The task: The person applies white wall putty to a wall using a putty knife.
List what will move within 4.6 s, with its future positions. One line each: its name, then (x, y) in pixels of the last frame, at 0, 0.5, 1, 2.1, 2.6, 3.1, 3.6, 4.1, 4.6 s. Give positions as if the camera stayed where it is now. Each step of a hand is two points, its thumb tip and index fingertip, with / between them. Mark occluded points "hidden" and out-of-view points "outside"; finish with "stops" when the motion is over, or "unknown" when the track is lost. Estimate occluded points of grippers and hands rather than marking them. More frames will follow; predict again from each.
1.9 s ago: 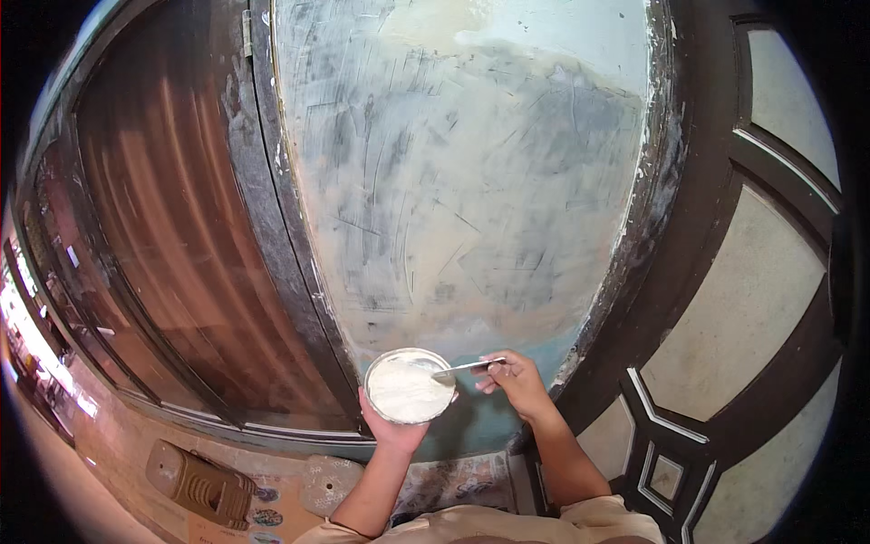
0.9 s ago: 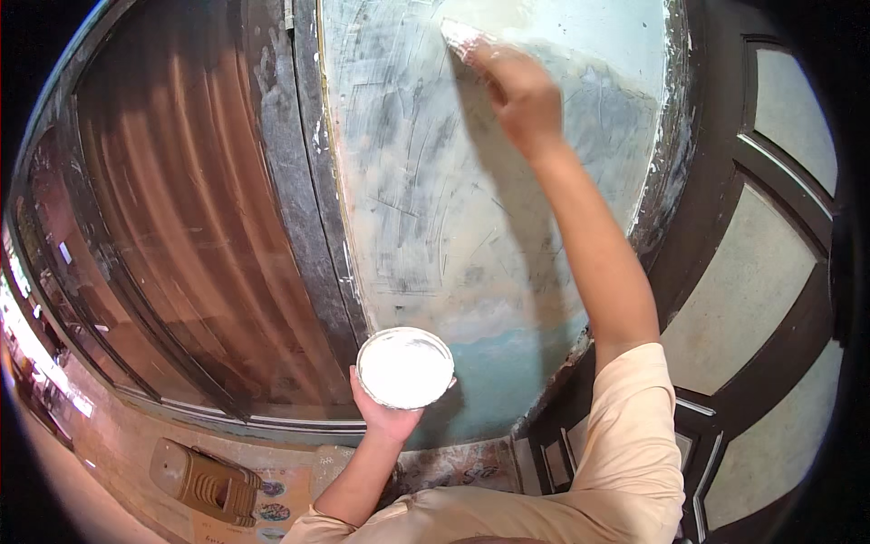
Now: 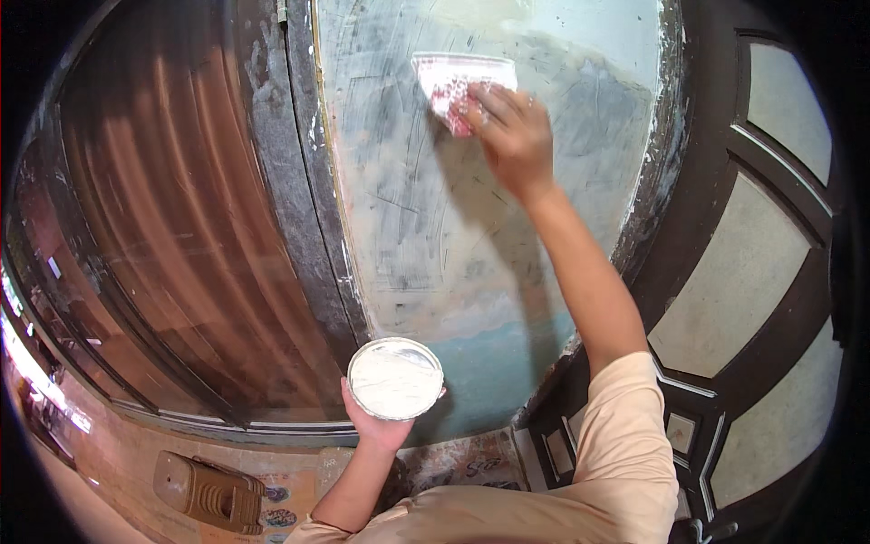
round tub of white putty: (396, 378) (389, 385) (407, 377) (405, 366) (398, 369) (403, 370) (410, 371) (417, 372) (424, 374)
red putty knife: (459, 86) (426, 307) (441, 354) (432, 316) (498, 111) (526, 65) (567, 49) (592, 89) (559, 118)
left hand: (341, 376)/(383, 348) (337, 385)/(376, 356) (353, 375)/(394, 347) (350, 364)/(390, 331) (345, 369)/(382, 338) unknown
right hand: (477, 122)/(461, 109) (448, 320)/(445, 306) (466, 351)/(462, 339) (456, 311)/(458, 300) (516, 103)/(520, 99) (538, 59)/(539, 54) (567, 47)/(569, 48) (599, 87)/(594, 91) (572, 113)/(565, 120)

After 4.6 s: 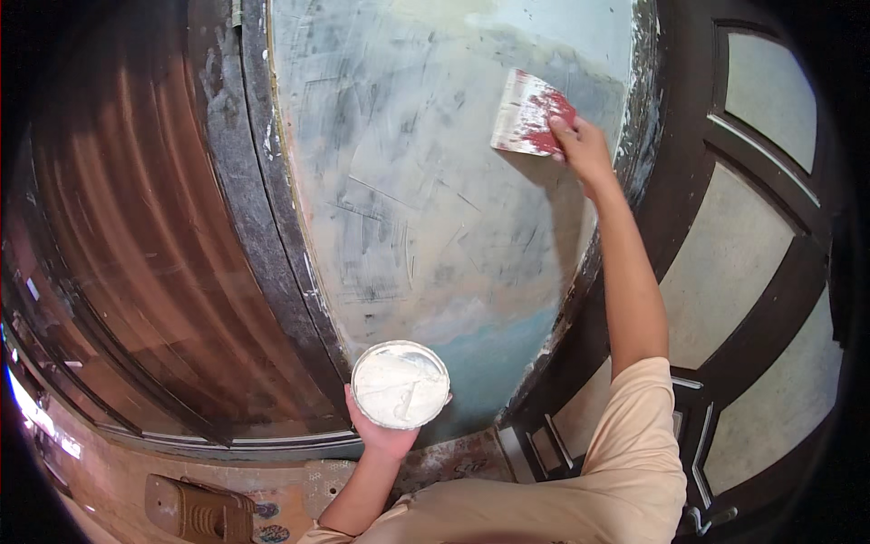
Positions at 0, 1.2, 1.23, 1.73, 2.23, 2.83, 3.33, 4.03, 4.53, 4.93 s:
round tub of white putty: (401, 385) (440, 386) (439, 386) (446, 348) (451, 354) (457, 361) (446, 346) (421, 331) (472, 323) (494, 325)
red putty knife: (531, 116) (452, 358) (455, 360) (513, 264) (583, 102) (591, 114) (462, 309) (470, 285) (577, 94) (576, 85)
left hand: (347, 384)/(385, 353) (394, 375)/(430, 349) (393, 375)/(427, 348) (395, 352)/(431, 319) unknown
right hand: (545, 110)/(538, 117) (459, 352)/(458, 343) (461, 351)/(459, 341) (533, 255)/(524, 244) (594, 102)/(592, 104) (610, 118)/(606, 118) (466, 291)/(462, 279) (497, 281)/(501, 272) (592, 95)/(589, 88) (593, 85)/(588, 85)

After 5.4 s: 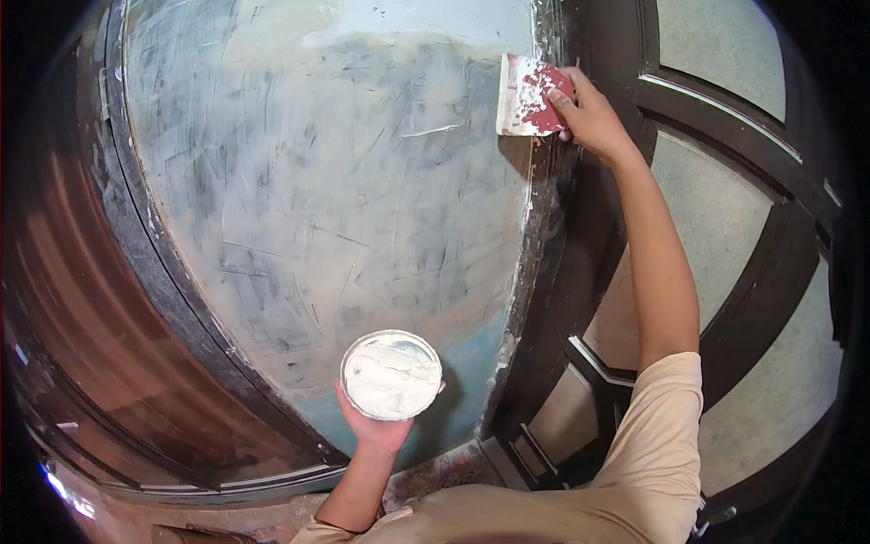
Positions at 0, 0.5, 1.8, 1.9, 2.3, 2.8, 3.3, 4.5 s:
round tub of white putty: (390, 375) (376, 390) (389, 404) (389, 403) (398, 402) (385, 408) (372, 414) (389, 415)
red putty knife: (533, 98) (499, 89) (478, 86) (467, 123) (478, 91) (494, 186) (444, 263) (449, 341)
left hand: (335, 375)/(374, 342) (320, 389)/(362, 357) (335, 407)/(370, 374) (334, 408)/(369, 373) (345, 410)/(379, 372) unknown
right hand: (543, 94)/(546, 88) (530, 102)/(519, 95) (485, 107)/(480, 104) (474, 144)/(470, 140) (489, 112)/(480, 109) (505, 199)/(497, 197) (449, 280)/(444, 275) (476, 350)/(483, 302)

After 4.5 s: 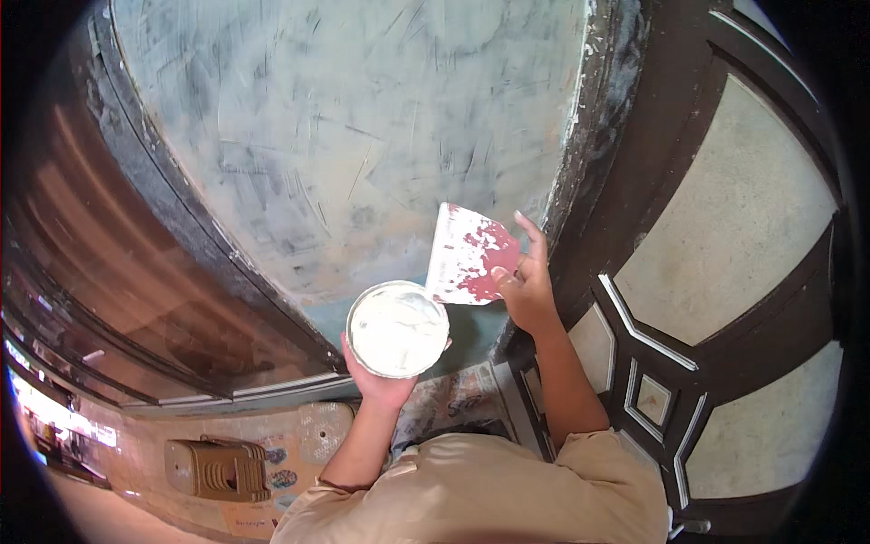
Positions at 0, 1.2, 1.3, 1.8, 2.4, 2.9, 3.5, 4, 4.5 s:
round tub of white putty: (397, 329) (388, 325) (379, 326) (350, 328) (323, 335) (318, 341) (316, 340) (308, 339) (307, 340)
red putty knife: (470, 256) (406, 287) (396, 276) (357, 282) (333, 302) (340, 318) (332, 303) (337, 315) (326, 304)
left hand: (344, 330)/(384, 297) (336, 331)/(370, 294) (327, 331)/(362, 294) (297, 335)/(327, 300) (280, 341)/(308, 306) (276, 345)/(303, 314) (274, 341)/(304, 311) (267, 344)/(296, 314) (268, 345)/(294, 315)
right hand: (499, 270)/(514, 218) (424, 285)/(409, 256) (420, 276)/(413, 250) (382, 292)/(383, 273) (354, 302)/(360, 290) (370, 311)/(358, 308) (353, 311)/(360, 277) (352, 324)/(363, 320) (343, 318)/(353, 314)

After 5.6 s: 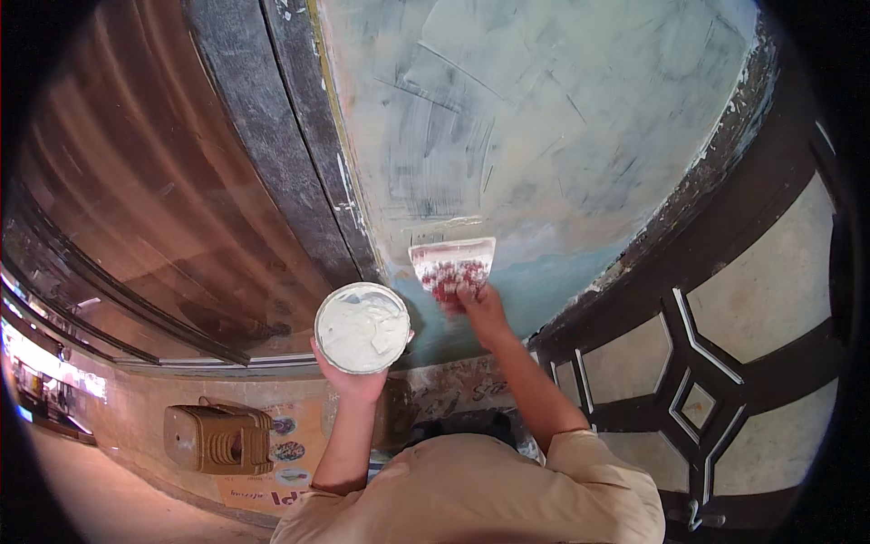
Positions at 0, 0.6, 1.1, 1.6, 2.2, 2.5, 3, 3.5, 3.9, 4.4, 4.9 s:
round tub of white putty: (363, 328) (368, 325) (364, 334) (381, 334) (404, 336) (405, 316) (461, 320) (470, 326) (413, 324) (364, 342) (362, 338)
red putty knife: (453, 268) (445, 248) (443, 254) (471, 267) (483, 246) (505, 289) (521, 269) (486, 285) (494, 285) (437, 261) (444, 277)
left hand: (310, 336)/(347, 298) (313, 333)/(353, 296) (311, 340)/(351, 302) (327, 339)/(368, 302) (351, 344)/(387, 305) (353, 327)/(384, 284) (404, 325)/(443, 282) (412, 334)/(450, 291) (362, 342)/(391, 299) (314, 362)/(339, 318) (307, 354)/(339, 311)
right hand: (459, 279)/(449, 279) (457, 269)/(449, 273) (458, 271)/(451, 278) (482, 281)/(475, 286) (494, 264)/(486, 267) (515, 301)/(511, 296) (536, 263)/(534, 258) (494, 270)/(492, 260) (516, 290)/(511, 280) (454, 275)/(446, 275) (462, 282)/(456, 288)

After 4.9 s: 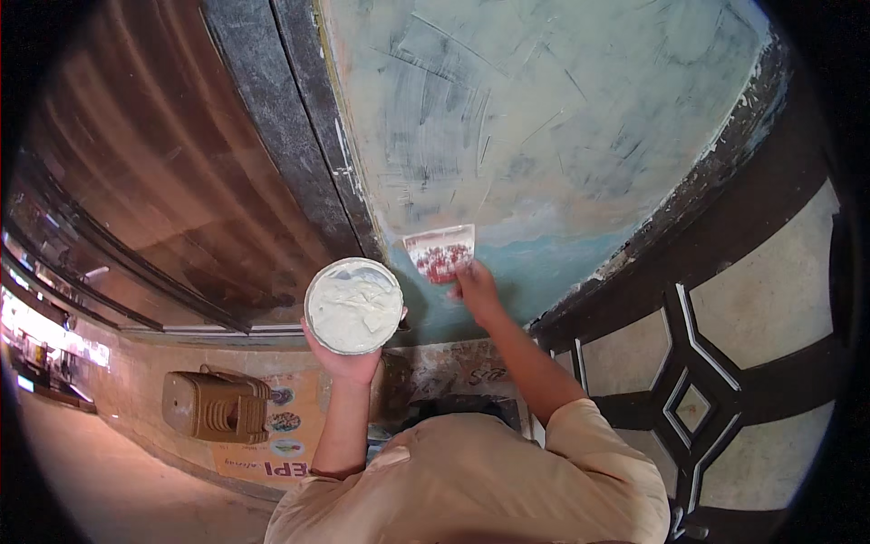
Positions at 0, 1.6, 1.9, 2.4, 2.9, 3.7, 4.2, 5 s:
round tub of white putty: (353, 306) (422, 318) (433, 318) (458, 318) (472, 325) (450, 332) (402, 333) (393, 335)
red putty knife: (440, 252) (505, 265) (506, 248) (520, 240) (518, 312) (524, 281) (501, 269) (477, 279)
left hand: (298, 319)/(332, 278) (370, 316)/(412, 283) (382, 317)/(420, 286) (407, 316)/(447, 285) (425, 325)/(459, 293) (402, 343)/(431, 303) (353, 338)/(387, 305) (344, 333)/(382, 303)
right hand: (458, 257)/(453, 263) (523, 271)/(515, 279) (523, 253)/(517, 259) (535, 248)/(526, 254) (539, 303)/(532, 304) (554, 274)/(548, 271) (510, 285)/(518, 256) (490, 288)/(488, 278)

